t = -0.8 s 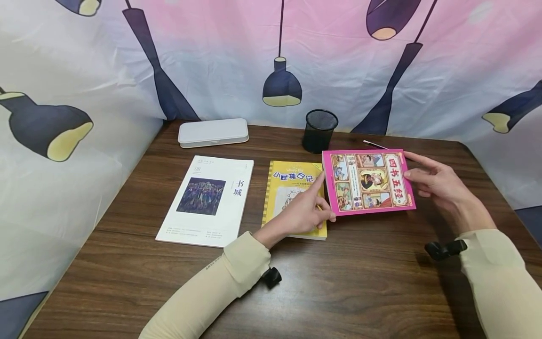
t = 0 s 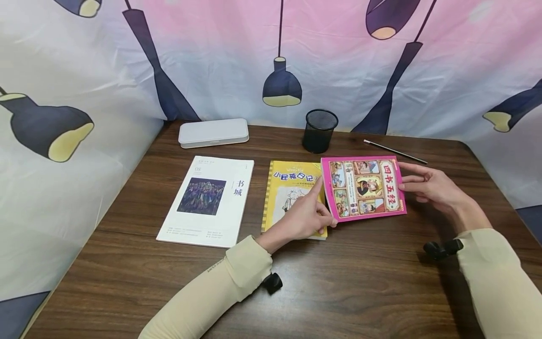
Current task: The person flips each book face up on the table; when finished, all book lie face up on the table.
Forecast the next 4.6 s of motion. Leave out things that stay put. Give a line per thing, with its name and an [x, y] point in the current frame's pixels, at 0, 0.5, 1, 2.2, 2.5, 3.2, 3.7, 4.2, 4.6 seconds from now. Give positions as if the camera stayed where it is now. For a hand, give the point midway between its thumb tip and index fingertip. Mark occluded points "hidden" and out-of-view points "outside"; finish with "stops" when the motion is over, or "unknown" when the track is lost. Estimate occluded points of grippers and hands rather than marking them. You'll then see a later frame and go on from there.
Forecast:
pink illustrated book: [363, 188] [360, 190] [360, 191] [358, 196] stops
left hand: [323, 196] [320, 199] [319, 201] [311, 205] [308, 202] [303, 183] [308, 179] [307, 180] [306, 185]
right hand: [391, 173] [385, 174] [385, 176] [383, 182] [383, 183] [396, 189] [397, 203] stops

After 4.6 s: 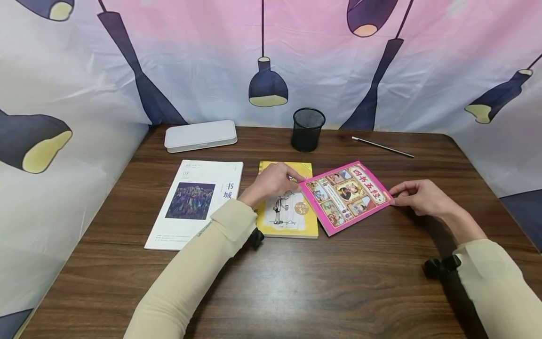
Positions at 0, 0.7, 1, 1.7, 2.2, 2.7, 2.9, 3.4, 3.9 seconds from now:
pink illustrated book: [346, 196] [345, 203] [345, 203] [347, 205] [351, 203] [352, 202] stops
left hand: [296, 185] [295, 202] [300, 204] [312, 208] [318, 212] [321, 215] [323, 216] stops
right hand: [384, 198] [379, 192] [377, 187] [369, 182] stops

